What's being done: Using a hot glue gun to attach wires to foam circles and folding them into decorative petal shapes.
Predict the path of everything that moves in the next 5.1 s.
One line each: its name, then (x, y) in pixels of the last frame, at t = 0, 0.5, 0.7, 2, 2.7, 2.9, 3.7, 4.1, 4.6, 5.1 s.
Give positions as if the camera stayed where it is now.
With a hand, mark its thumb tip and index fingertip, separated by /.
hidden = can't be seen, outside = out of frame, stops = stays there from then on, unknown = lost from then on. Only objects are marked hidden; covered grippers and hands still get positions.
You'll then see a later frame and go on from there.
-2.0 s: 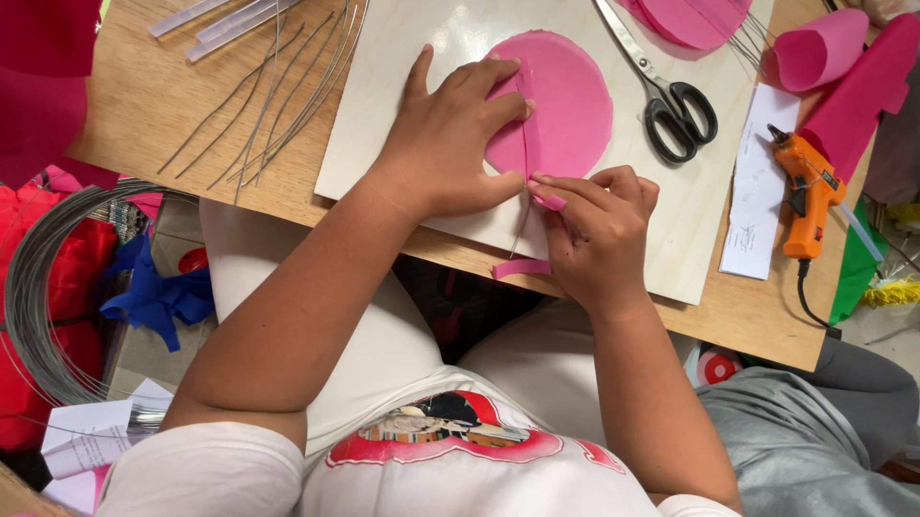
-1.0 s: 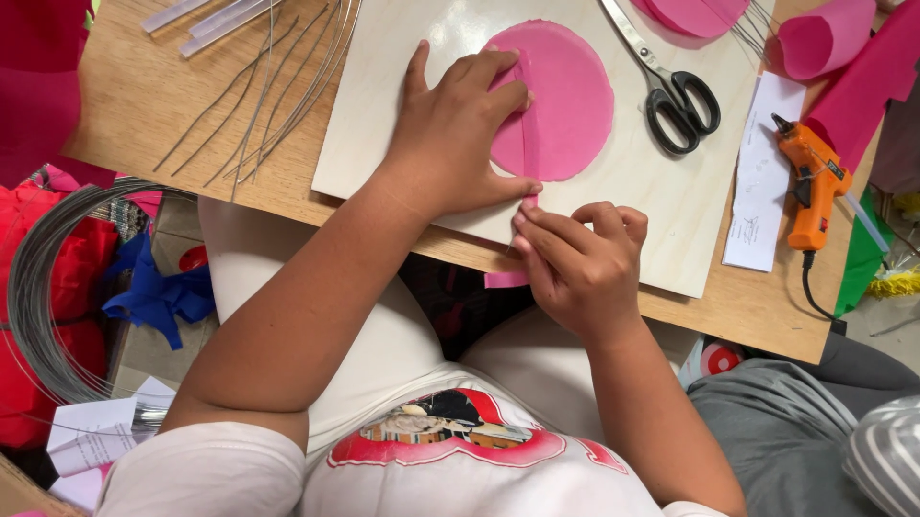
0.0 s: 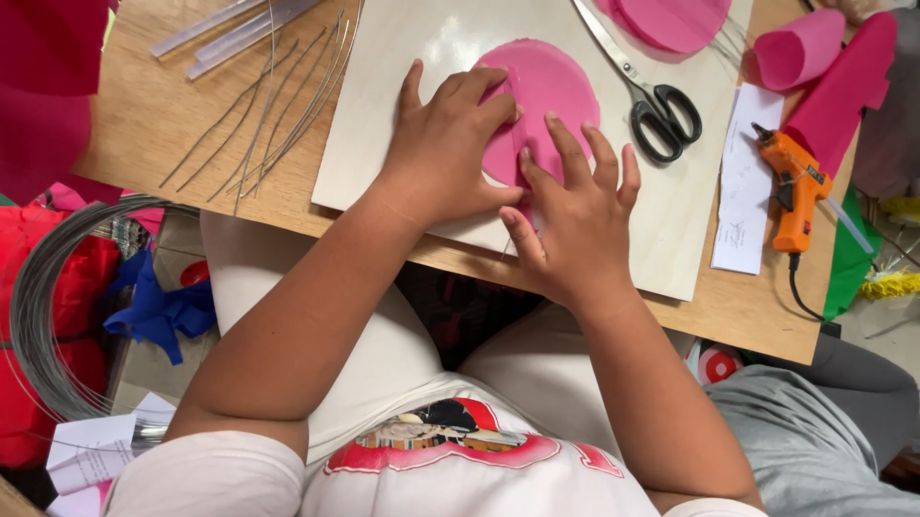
pink foam circle with wire stem: (538, 112) (538, 112) (538, 112) (538, 112) (538, 112) (543, 116) (570, 305) (557, 307) (538, 308) (544, 350)
black-handled scissors: (637, 83) (637, 83) (637, 83) (637, 83) (637, 83) (637, 83) (637, 83) (637, 83) (649, 111) (688, 389)
narrow pink foam strip: (530, 218) (525, 212) (527, 224) (521, 228) (536, 191) (539, 197) (629, 255) (582, 251) (567, 259) (597, 300)
left hand: (522, 188)/(511, 124) (530, 199)/(513, 121) (538, 207)/(513, 115) (520, 219)/(512, 120) (531, 183)/(521, 117) (500, 149)/(515, 123) (586, 299)/(591, 300) (553, 279)/(566, 283) (540, 285)/(553, 286) (567, 332)/(560, 257)
right hand: (500, 208)/(520, 157) (513, 215)/(519, 187) (533, 196)/(523, 185) (512, 177)/(518, 151) (574, 219)/(555, 166) (543, 216)/(535, 186) (629, 263)/(614, 260) (676, 141)/(694, 114) (665, 169)/(671, 163) (754, 478)/(662, 430)

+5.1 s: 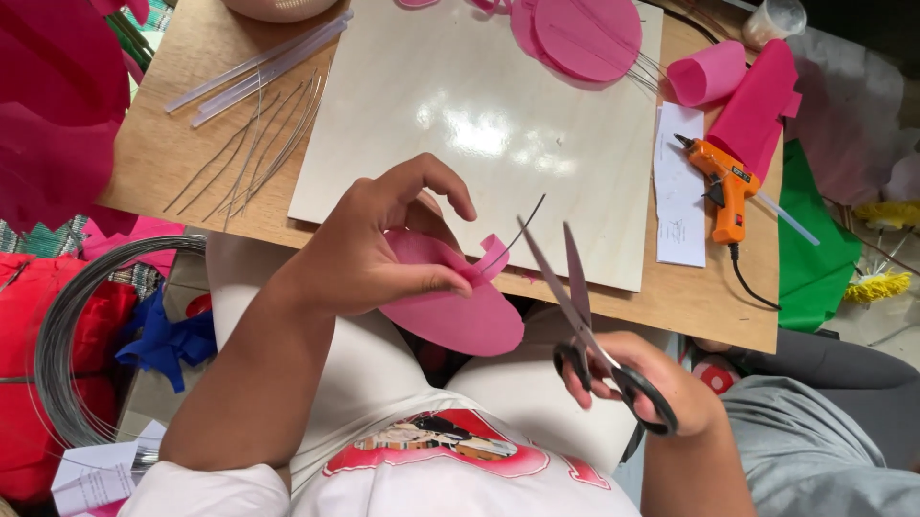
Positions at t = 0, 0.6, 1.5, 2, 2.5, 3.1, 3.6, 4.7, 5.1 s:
pink foam circle with wire stem: (451, 299) (457, 327) (467, 370) (482, 377) (485, 381) (487, 382) (486, 377) (428, 319) (424, 313)
black-handled scissors: (584, 333) (553, 388) (544, 386) (546, 381) (545, 390) (540, 396) (537, 383) (603, 181) (588, 174)
narrow pink foam strip: (492, 256) (504, 290) hidden hidden hidden hidden hidden (461, 268) (470, 254)
left hand: (477, 290)/(461, 224) (487, 329)/(503, 256) (502, 354)/(505, 336) (509, 351)/(510, 333) (509, 360)/(512, 341) (504, 368)/(509, 348) (505, 367)/(515, 350) (456, 306)/(461, 271) (460, 306)/(471, 264)
right hand: (640, 402)/(593, 396) (629, 440)/(570, 463) (607, 441)/(537, 458) (601, 439)/(555, 443) (587, 431)/(520, 408) (587, 451)/(517, 424) (573, 448)/(541, 468) (615, 233)/(653, 228) (615, 214)/(639, 205)

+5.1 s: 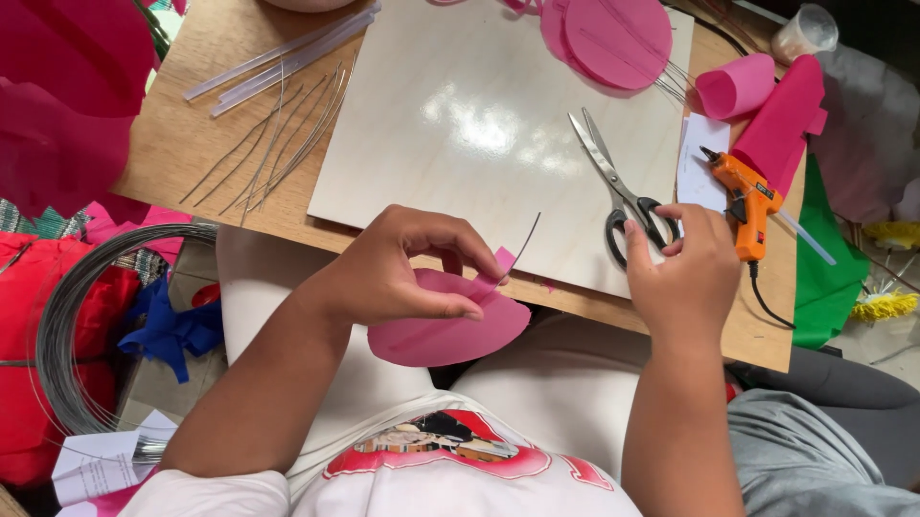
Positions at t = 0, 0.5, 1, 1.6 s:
pink foam circle with wire stem: (448, 320) (494, 308) (598, 195) (515, 179)
narrow pink foam strip: (500, 263) (535, 234) (469, 331) hidden
left hand: (486, 315)/(499, 273) (535, 307)/(538, 246) (465, 339)/(481, 325) (444, 371)/(478, 357)
right hand: (638, 225)/(663, 217) (527, 318)/(536, 319) (635, 244)/(629, 252) (514, 260)/(522, 221)

